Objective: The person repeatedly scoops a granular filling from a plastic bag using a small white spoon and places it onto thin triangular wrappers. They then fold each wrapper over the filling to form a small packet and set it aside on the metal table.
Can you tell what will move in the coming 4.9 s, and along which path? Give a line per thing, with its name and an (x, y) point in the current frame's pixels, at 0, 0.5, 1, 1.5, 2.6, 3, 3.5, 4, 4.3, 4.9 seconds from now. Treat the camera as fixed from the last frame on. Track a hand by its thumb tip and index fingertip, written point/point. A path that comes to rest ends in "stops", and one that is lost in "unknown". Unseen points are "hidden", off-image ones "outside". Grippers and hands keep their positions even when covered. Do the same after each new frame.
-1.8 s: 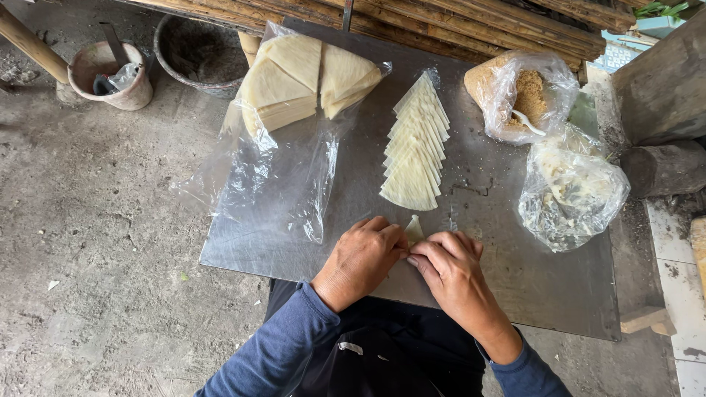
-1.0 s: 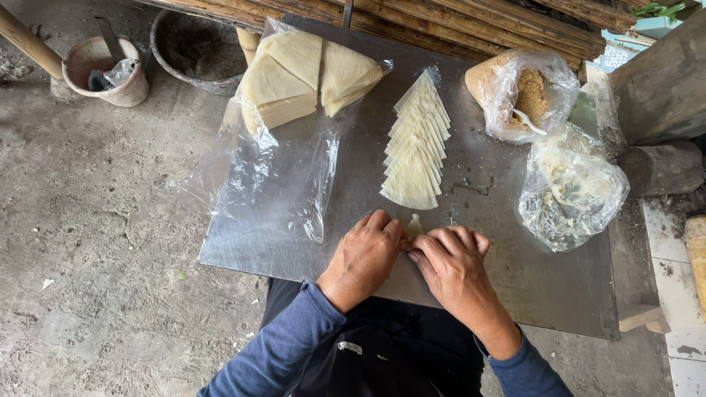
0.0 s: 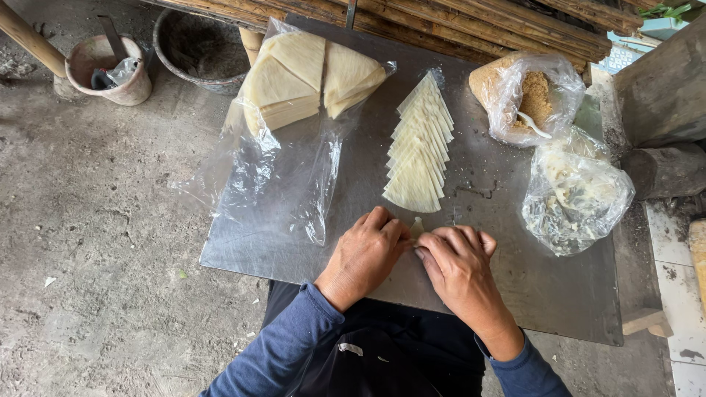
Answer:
thin triangular wrapper: (416, 234) (415, 232) (415, 245) (417, 229) (424, 235) (434, 327) hidden hidden hidden hidden
thin triangular wrapper: (413, 191) (413, 191) (413, 191) (413, 191) (413, 191) (413, 191) (413, 191) (419, 189) (411, 186) (486, 154)
left hand: (412, 244)/(402, 233) (405, 238)/(404, 221) (395, 253)/(408, 234) (403, 235)/(410, 218) (416, 229)/(404, 230) (390, 201)/(382, 198) (390, 200)/(381, 193) (402, 185)/(390, 181) (403, 187)/(392, 183) (401, 189)/(398, 183)
right hand: (419, 253)/(420, 241) (422, 246)/(422, 234) (421, 261)/(423, 240) (413, 252)/(420, 211) (430, 243)/(431, 235) (450, 323)/(457, 304) (398, 304)/(403, 293) (415, 230)/(428, 205) (419, 189)/(423, 177) (493, 157)/(504, 138)

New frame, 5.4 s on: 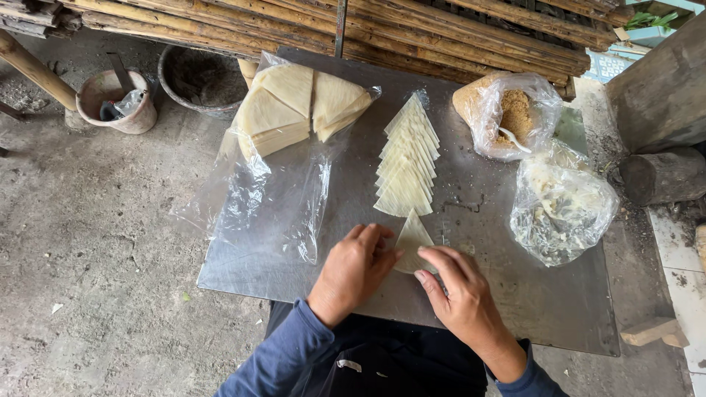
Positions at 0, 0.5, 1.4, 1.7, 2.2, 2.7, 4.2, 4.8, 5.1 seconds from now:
small white plastic spoon: (513, 139) (513, 139) (537, 123) (521, 135) (539, 128) (460, 231) (443, 256) (528, 125) (524, 132)
left hand: (395, 252)/(387, 234) (398, 259)/(392, 249) stops
right hand: (418, 272)/(423, 246) (427, 296)/(427, 264) (547, 139)/(549, 133) (538, 138)/(534, 136) (569, 137)/(561, 133) (495, 237)/(485, 232) (474, 277)/(474, 270) (544, 138)/(539, 133) (546, 139)/(540, 136)

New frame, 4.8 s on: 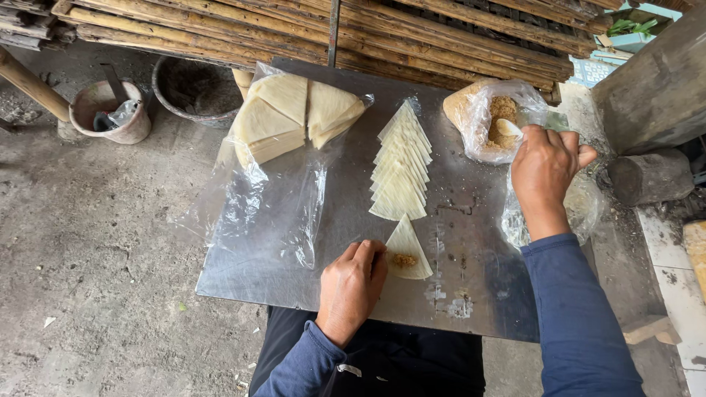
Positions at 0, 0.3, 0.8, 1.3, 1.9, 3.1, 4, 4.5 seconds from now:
small white plastic spoon: (513, 129) (510, 137) (510, 165) (425, 255) (536, 147) (498, 134) stops
left hand: (381, 256)/(380, 250) (383, 255)/(381, 250) (382, 254)/(379, 249) (380, 251)/(380, 244) (381, 255)/(384, 245) (392, 263)/(392, 251) (391, 266)/(392, 255) (393, 274)/(396, 259)
right hand: (529, 142)/(524, 137) (531, 143)/(526, 139) (550, 183)/(540, 175) (454, 274)/(452, 264) (568, 175)/(559, 170) (427, 277)/(435, 263) (408, 270)/(410, 258) (414, 287)/(408, 268)

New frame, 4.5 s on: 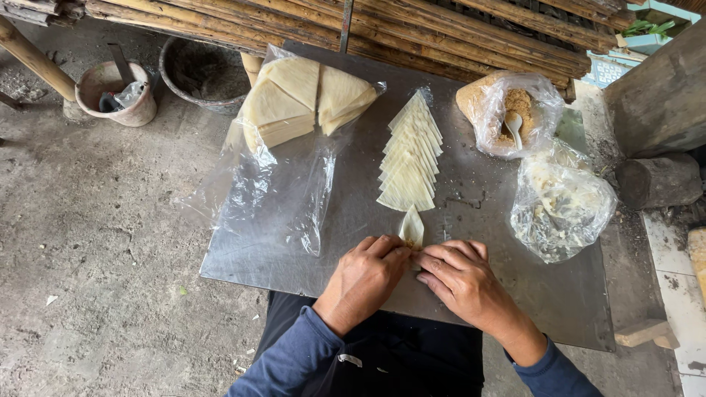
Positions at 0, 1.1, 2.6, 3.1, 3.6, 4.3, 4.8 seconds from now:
thin triangular wrapper: (411, 236) (412, 232) (410, 224) (411, 223) stops
left hand: (401, 265)/(405, 251) (405, 259)/(405, 247) (402, 245)/(402, 237) (404, 247)/(405, 236) (403, 246)/(403, 237) (406, 240)/(403, 231) (405, 236)/(402, 230)
right hand: (423, 279)/(417, 260) (419, 258)/(418, 252) (416, 252)/(417, 241) (414, 253)/(416, 243) (409, 252)/(413, 243) (411, 249)/(414, 239) (412, 246)/(414, 236)

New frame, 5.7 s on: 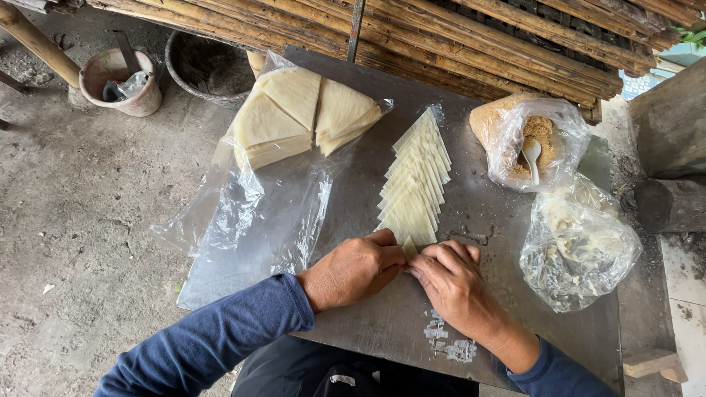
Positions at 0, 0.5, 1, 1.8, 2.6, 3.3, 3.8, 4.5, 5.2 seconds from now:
thin triangular wrapper: (409, 253) (409, 249) (412, 254) (411, 261) (417, 255) (377, 386) hidden hidden hidden
thin triangular wrapper: (407, 222) (407, 222) (407, 222) (407, 222) (407, 222) (407, 222) (417, 222) (414, 216) (416, 241)
left hand: (401, 274)/(404, 264) (402, 271)/(403, 258) (401, 264)/(406, 249) (399, 268)/(407, 247) (405, 257)/(406, 244) (388, 245)/(381, 229) (395, 233)/(390, 223) (395, 225)/(390, 217) (403, 240)/(400, 228)
right hand: (410, 274)/(411, 262) (412, 269)/(413, 255) (416, 266)/(415, 251) (406, 286)/(418, 254) (414, 266)/(420, 248) (383, 395)/(380, 372) (372, 392)/(369, 375) (431, 214)/(428, 205) (419, 276)/(415, 262)

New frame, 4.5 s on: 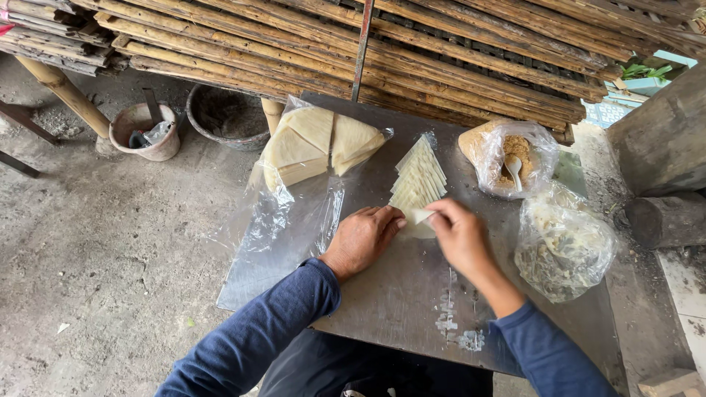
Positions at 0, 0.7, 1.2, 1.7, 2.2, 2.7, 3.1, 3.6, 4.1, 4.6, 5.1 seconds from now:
small white plastic spoon: (514, 170) (514, 170) (514, 170) (528, 164) (523, 177) (534, 174) (531, 172) (527, 174) (508, 204) (432, 252) (432, 256)
thin triangular wrapper: (417, 222) (420, 242) (421, 256) stops
left hand: (402, 224)/(397, 218) (409, 236)/(406, 229) (408, 251)/(406, 240) (408, 254)/(406, 242) (407, 255)/(406, 243) (406, 255)/(405, 243) (407, 256)/(404, 243) (407, 256)/(404, 242) (404, 256)/(402, 243) (398, 255)/(398, 241) (394, 254)/(398, 240)
right hand: (432, 217)/(429, 211) (425, 269)/(421, 256) (507, 196)/(512, 186) (537, 177)/(543, 165) (533, 185)/(536, 177) (556, 176)/(551, 172) (550, 178)/(545, 175) (546, 178)/(542, 174) (538, 213)/(530, 208) (458, 264)/(456, 253) (455, 272)/(452, 260)

